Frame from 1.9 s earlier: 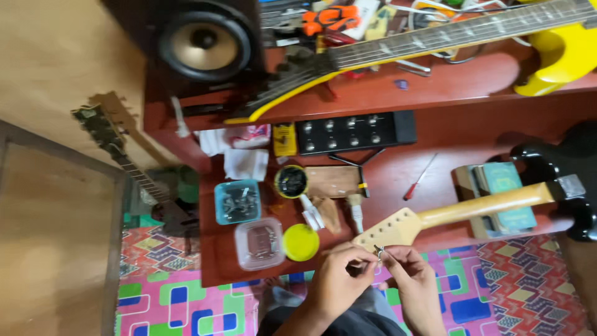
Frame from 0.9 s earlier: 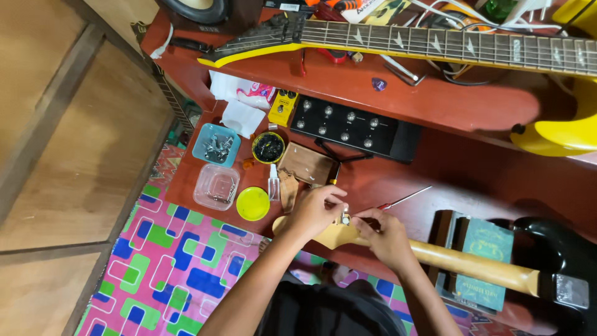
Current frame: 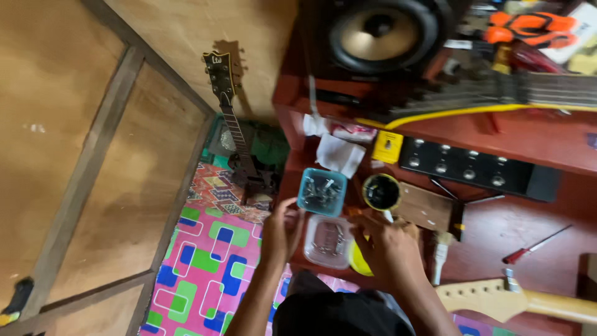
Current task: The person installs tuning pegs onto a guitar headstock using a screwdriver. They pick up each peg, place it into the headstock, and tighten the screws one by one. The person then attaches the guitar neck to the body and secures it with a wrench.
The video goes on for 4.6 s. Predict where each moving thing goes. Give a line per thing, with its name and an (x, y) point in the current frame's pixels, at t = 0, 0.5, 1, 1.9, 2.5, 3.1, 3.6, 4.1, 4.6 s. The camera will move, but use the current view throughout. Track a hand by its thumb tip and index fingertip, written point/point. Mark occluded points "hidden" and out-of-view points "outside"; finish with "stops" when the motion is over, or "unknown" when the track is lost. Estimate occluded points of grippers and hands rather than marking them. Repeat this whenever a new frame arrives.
chrome tuning peg: (510, 281) (510, 281) (510, 281) (510, 281) (505, 281) (504, 276) (501, 281) (496, 278) (494, 274)
left hand: (304, 208)/(298, 199) (301, 203)/(296, 198) (302, 200)/(300, 196) (484, 318)/(481, 324) (513, 289)/(521, 270) (513, 283)/(521, 270) (503, 287)/(523, 267) (501, 284)/(511, 267) (509, 289)/(512, 281)
right hand: (355, 232)/(351, 220) (322, 197)/(324, 204) (312, 199)/(315, 197) outside/(500, 327) (520, 299)/(519, 297) (511, 294)/(510, 283) (516, 296)/(514, 287) (515, 293)/(514, 287) (511, 289)/(510, 283)

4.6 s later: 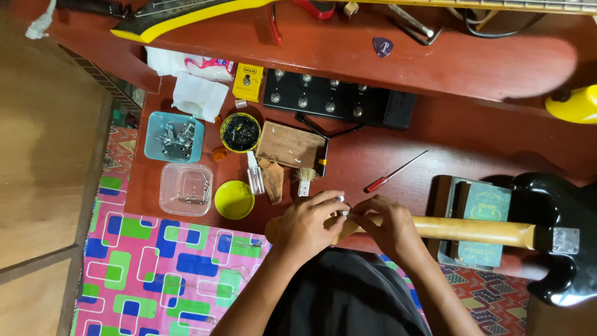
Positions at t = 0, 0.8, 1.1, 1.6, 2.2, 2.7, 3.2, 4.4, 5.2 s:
red-handled screwdriver: (389, 175) (389, 175) (411, 161) (450, 182) (409, 216) (404, 219) (409, 220) (397, 219) (382, 224)
left hand: (343, 219)/(346, 211) (349, 217)/(349, 216) (347, 216)/(348, 213) (347, 219)/(348, 215) (362, 224)/(350, 212) (352, 221)/(348, 211) (357, 221)/(349, 209) (344, 219)/(349, 214) (403, 243)/(404, 220)
right hand: (351, 219)/(353, 213) (363, 220)/(357, 214) (393, 189)/(384, 178) (445, 189)/(444, 173) (418, 219)/(409, 213) (412, 222)/(407, 217) (416, 222)/(411, 218) (385, 218)/(393, 216) (377, 228)/(377, 226)

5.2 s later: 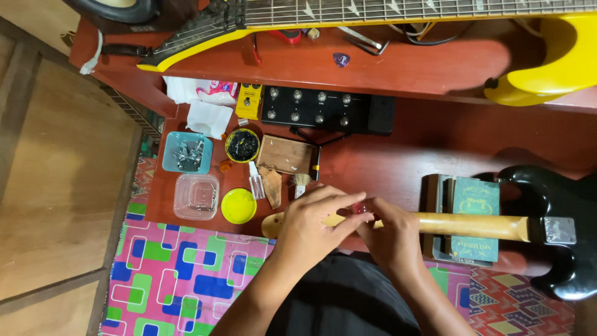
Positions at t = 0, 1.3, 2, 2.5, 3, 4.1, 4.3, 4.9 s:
red-handled screwdriver: (358, 208) (363, 206) (365, 199) (354, 202) (354, 204) (127, 160) (91, 169) (87, 181)
left hand: (365, 214)/(366, 195) (368, 215)/(366, 203) (361, 202)/(370, 191) (367, 217)/(371, 197) (367, 213)/(366, 199) (135, 156)/(153, 143) (99, 164)/(110, 155) (90, 174)/(108, 170)
right hand: (356, 215)/(355, 211) (358, 208)/(363, 207) (357, 206)/(369, 208) (354, 209)/(369, 218) (353, 212)/(370, 217) (218, 194)/(212, 180) (170, 154)/(175, 157) (174, 151)/(179, 146)

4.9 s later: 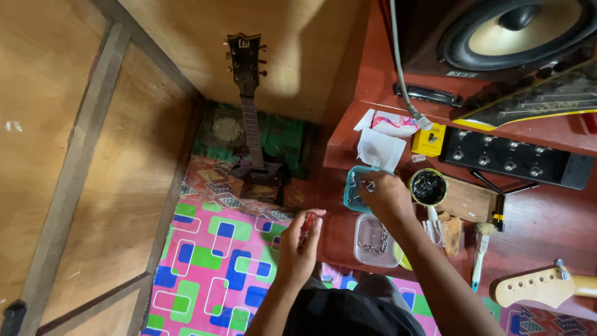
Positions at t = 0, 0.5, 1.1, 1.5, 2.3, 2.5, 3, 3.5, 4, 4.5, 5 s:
red-handled screwdriver: (306, 227) (405, 249) (554, 307) (548, 291) (529, 277) (542, 282) (387, 300) (353, 277) (344, 277) (338, 275) (303, 286)
chrome tuning peg: (368, 186) (442, 262) (575, 288) (553, 272) (543, 268) (545, 268) stops
clear plastic parts container: (377, 241) (377, 241) (377, 241) (377, 241) (377, 241) (377, 241) (377, 241) (377, 241) (377, 241) (368, 246) (328, 250)
left hand: (316, 221)/(324, 214) (438, 259)/(440, 256) (595, 307)/(580, 291) (585, 288)/(562, 273) (547, 280)/(532, 261) (568, 282)/(547, 266) (394, 283)/(387, 280) (359, 267)/(360, 259) (359, 264)/(359, 260) (354, 269)/(348, 258) (315, 278)/(313, 274)
right hand: (364, 188)/(358, 180) (457, 264)/(449, 252) (578, 281)/(575, 269) (543, 268)/(545, 254) (549, 267)/(534, 250) (553, 268)/(535, 242) (416, 286)/(414, 275) (378, 239)/(377, 246) (377, 243)/(374, 244) (383, 212)/(372, 198) (389, 224)/(383, 225)

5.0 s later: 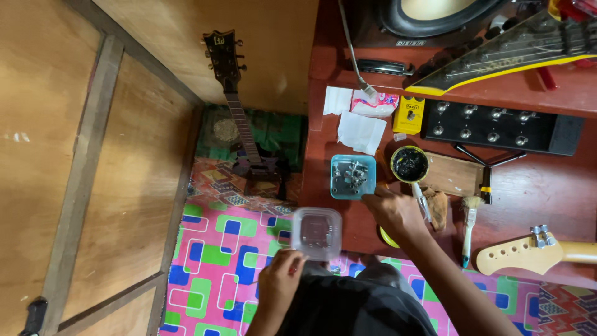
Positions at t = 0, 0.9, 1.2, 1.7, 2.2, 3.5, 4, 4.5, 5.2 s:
red-handled screwdriver: (292, 269) (333, 177) (318, 186) (316, 228) (316, 226) (345, 270) (532, 296) (534, 256) (535, 255)
chrome tuning peg: (538, 237) (538, 237) (538, 237) (538, 237) (538, 237) (538, 237) (538, 237) (547, 241) (552, 238)
blue plastic parts container: (353, 177) (353, 215) stops
clear plastic parts container: (316, 233) (362, 159) stops
left hand: (304, 261)/(301, 257) (348, 182)/(344, 175) (333, 184)/(337, 173) (329, 222)/(327, 213) (330, 217)/(328, 210) (380, 258)/(386, 250) (565, 292)/(578, 290) (539, 249)/(556, 231) (556, 250)/(561, 238)
right hand: (375, 204)/(369, 206) (370, 244)/(370, 250) (361, 235)/(363, 233) (355, 218)/(354, 225) (350, 219)/(351, 221) (383, 265)/(388, 272) (540, 292)/(532, 291) (555, 260)/(556, 255) (549, 256)/(550, 249)

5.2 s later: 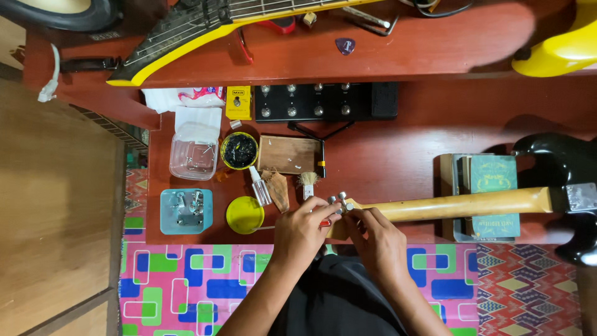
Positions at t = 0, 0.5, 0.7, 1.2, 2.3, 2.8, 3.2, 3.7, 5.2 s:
red-handled screwdriver: (317, 224) (319, 223) (320, 223) (324, 280) (399, 231) (383, 212) (374, 206) (364, 208) (367, 214)
chrome tuning peg: (334, 205) (333, 204) (333, 204) (323, 219) (334, 211) (334, 211) (335, 211) (339, 219) hidden
left hand: (338, 216)/(339, 204) (333, 218)/(340, 203) (334, 221)/(341, 205) (347, 270)/(360, 235) (339, 218)/(336, 214) (339, 223)/(340, 216) (327, 214)/(339, 203) (373, 216)/(372, 204) (383, 222)/(385, 197)
right hand: (347, 222)/(350, 215) (344, 222)/(352, 220) (346, 221)/(350, 215) (325, 296)/(321, 272) (402, 219)/(387, 243) (374, 201)/(373, 224) (359, 207)/(362, 211) (356, 227)/(351, 197) (358, 221)/(382, 221)

